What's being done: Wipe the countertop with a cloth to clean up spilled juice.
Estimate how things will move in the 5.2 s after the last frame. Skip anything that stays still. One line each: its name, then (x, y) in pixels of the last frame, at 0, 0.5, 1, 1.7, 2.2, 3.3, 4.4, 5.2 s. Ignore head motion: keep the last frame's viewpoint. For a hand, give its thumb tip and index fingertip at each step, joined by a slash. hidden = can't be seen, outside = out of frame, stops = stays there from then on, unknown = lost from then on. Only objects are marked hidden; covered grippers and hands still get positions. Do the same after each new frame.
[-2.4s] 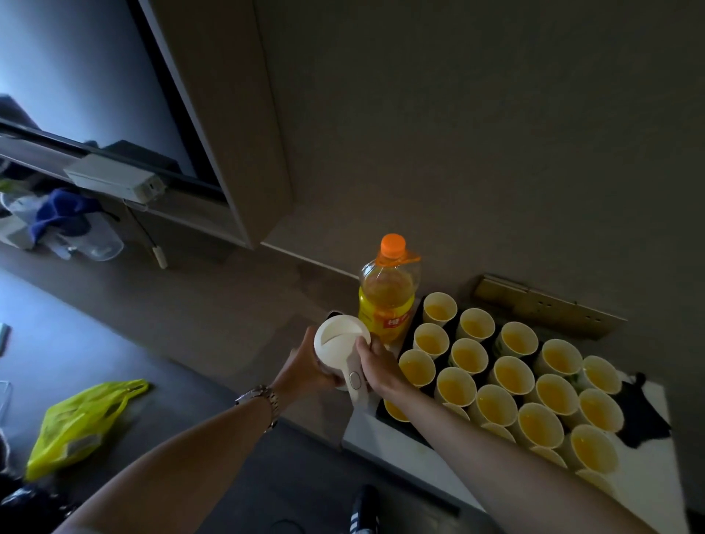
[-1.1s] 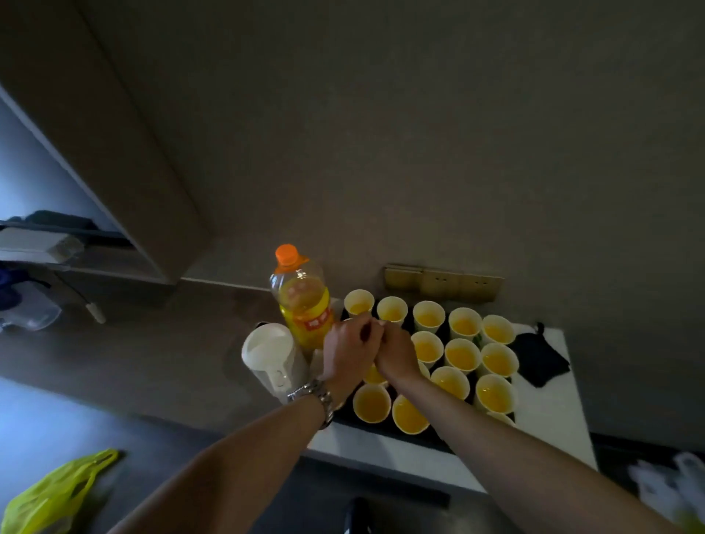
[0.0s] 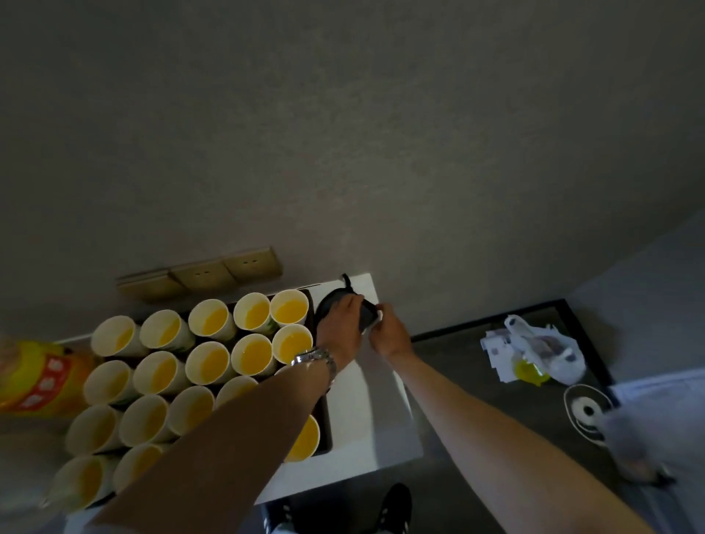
black cloth: (350, 306) (361, 312) (379, 319) (390, 373) (385, 379) (356, 327) (354, 324) (379, 419)
left hand: (361, 322)/(361, 301) (352, 330)/(356, 307) (371, 321)/(369, 315) (353, 343)/(343, 346) (371, 398)/(352, 359) (364, 357)/(349, 321) (362, 352)/(350, 318) (374, 468)/(369, 421)
right hand: (378, 325)/(373, 315) (363, 339)/(363, 338) (365, 332)/(382, 305) (413, 358)/(418, 359) (405, 373)/(404, 350) (364, 353)/(368, 318) (363, 344)/(371, 312) (376, 459)/(387, 414)

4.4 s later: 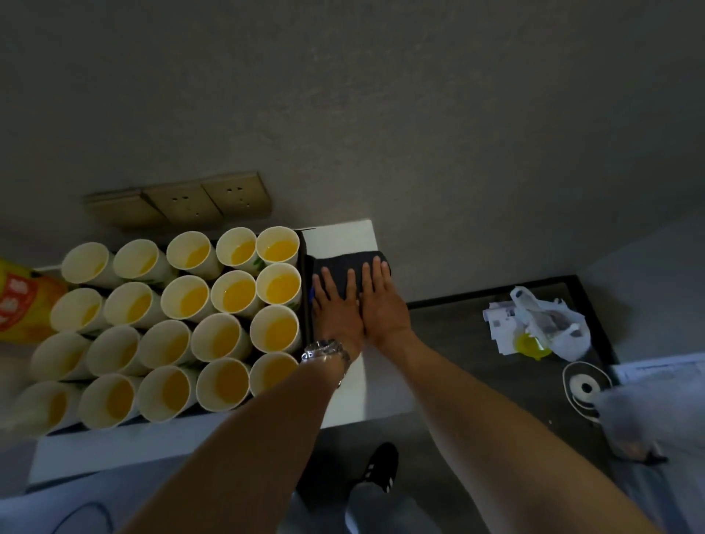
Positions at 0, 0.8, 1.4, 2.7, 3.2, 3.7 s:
black cloth: (350, 274) (369, 374) (338, 413) (113, 460) outside (2, 458)
left hand: (357, 305)/(346, 267) (360, 423)/(358, 374) (337, 432)/(340, 412) (107, 475)/(98, 468) outside (39, 470)/(34, 450)
right hand: (358, 296)/(369, 261) (363, 413)/(378, 369) (347, 421)/(337, 425) (119, 454)/(115, 470) outside outside/(27, 451)

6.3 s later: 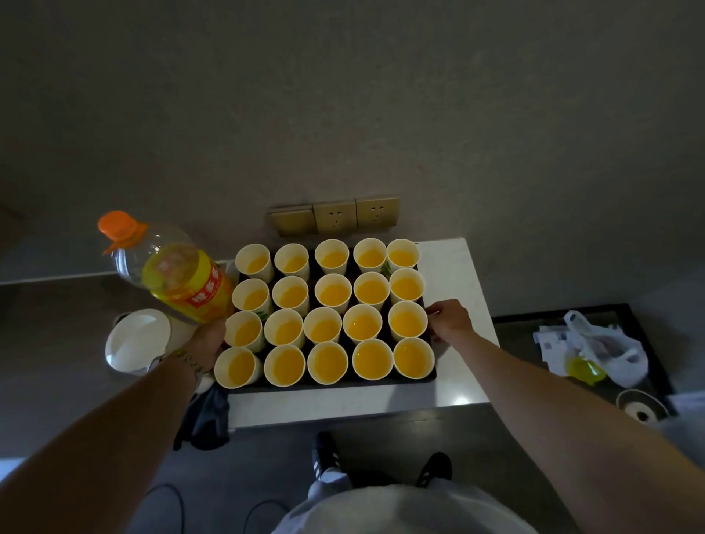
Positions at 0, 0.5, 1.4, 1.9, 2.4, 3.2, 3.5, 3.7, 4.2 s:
black tray of paper cups: (327, 314) (327, 313) (336, 310) (367, 306) (385, 301) (386, 301) (394, 299) stops
right hand: (423, 315)/(420, 316) (424, 313)/(429, 325) (425, 305)/(436, 315) (459, 298)/(469, 309) (476, 294)/(484, 306) (475, 294)/(485, 306) (483, 293)/(493, 303) stops

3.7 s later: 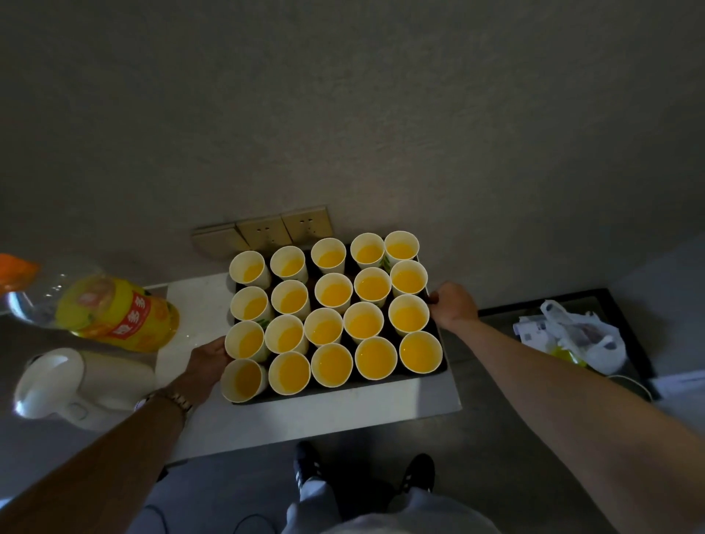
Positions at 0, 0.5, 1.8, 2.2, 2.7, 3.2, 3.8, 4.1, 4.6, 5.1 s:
black cloth: (162, 475) (162, 475) (162, 475) (162, 475) (162, 475) (162, 475) (162, 475) (162, 475) (134, 451) (184, 444)
black tray of paper cups: (329, 315) (331, 316) (341, 314) stops
left hand: (237, 352)/(238, 341) (242, 353)/(240, 339) (250, 350)/(246, 335) (248, 353)/(247, 338) (242, 347)/(243, 338) (213, 317)/(220, 316) (167, 369)/(175, 367) (167, 411)/(170, 391) (170, 429)/(176, 414) (159, 420)/(168, 414)
right hand: (425, 302)/(433, 314) (426, 303)/(436, 315) (423, 300)/(431, 311) (426, 299)/(432, 313) (446, 290)/(440, 303) (409, 262)/(410, 271) (208, 327)/(217, 338) (171, 376)/(180, 381) (176, 419)/(179, 409) (172, 413)/(173, 405)

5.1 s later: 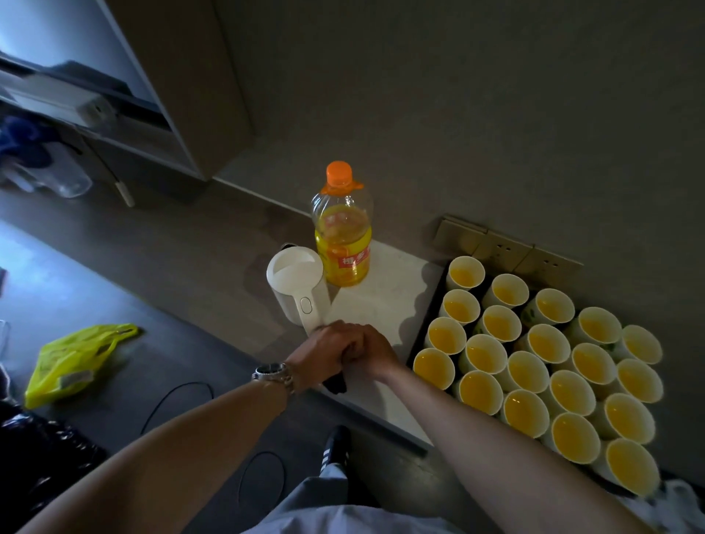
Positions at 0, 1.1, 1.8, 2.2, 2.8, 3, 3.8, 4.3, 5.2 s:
black cloth: (334, 379) (391, 317) (367, 332) (366, 327) (386, 284) (389, 273) (390, 268) (374, 311) (356, 373)
left hand: (344, 351)/(356, 352) (372, 302)/(367, 295) (359, 362)/(364, 343) (355, 375)/(354, 331) (378, 307)/(383, 281) (383, 292)/(385, 266) (386, 282)/(386, 261) (366, 330)/(367, 300) (341, 387)/(346, 358)
right hand: (348, 350)/(347, 343) (406, 289)/(406, 281) (374, 364)/(372, 350) (371, 345)/(385, 328) (381, 306)/(403, 285) (381, 292)/(403, 273) (388, 282)/(401, 265) (373, 324)/(382, 302) (347, 391)/(359, 362)

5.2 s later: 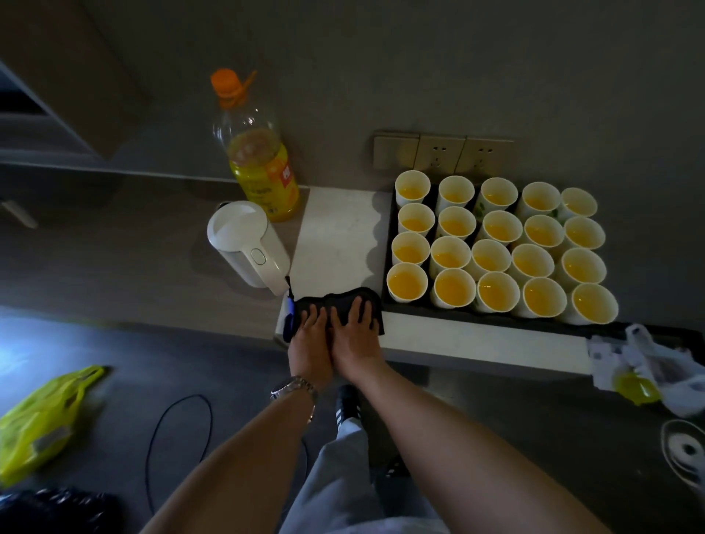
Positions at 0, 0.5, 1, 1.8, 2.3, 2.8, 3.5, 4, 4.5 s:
white pitcher: (248, 243) (248, 243) (248, 243) (251, 236) (302, 228) (349, 219) (363, 221) (378, 224) (378, 224)
orange juice bottle: (256, 153) (256, 153) (256, 153) (256, 153) (256, 153) (256, 153) (256, 153) (250, 146) (238, 131)
black cloth: (335, 312) (319, 323) (240, 331) (235, 305) (281, 294) (317, 278) (320, 277) (267, 249) (234, 213)
left hand: (327, 332)/(322, 304) (308, 307)/(312, 302) (236, 275)/(224, 287) (259, 267)/(230, 227) (307, 263)/(285, 222) (343, 257)/(330, 206) (352, 263)/(336, 212) (288, 212)/(262, 198) (265, 178)/(214, 130)
right hand: (333, 333)/(336, 303) (325, 298)/(318, 308) (257, 275)/(268, 260) (242, 268)/(275, 217) (297, 258)/(333, 214) (334, 240)/(381, 214) (329, 230)/(388, 212) (310, 198)/(341, 160) (257, 170)/(282, 142)

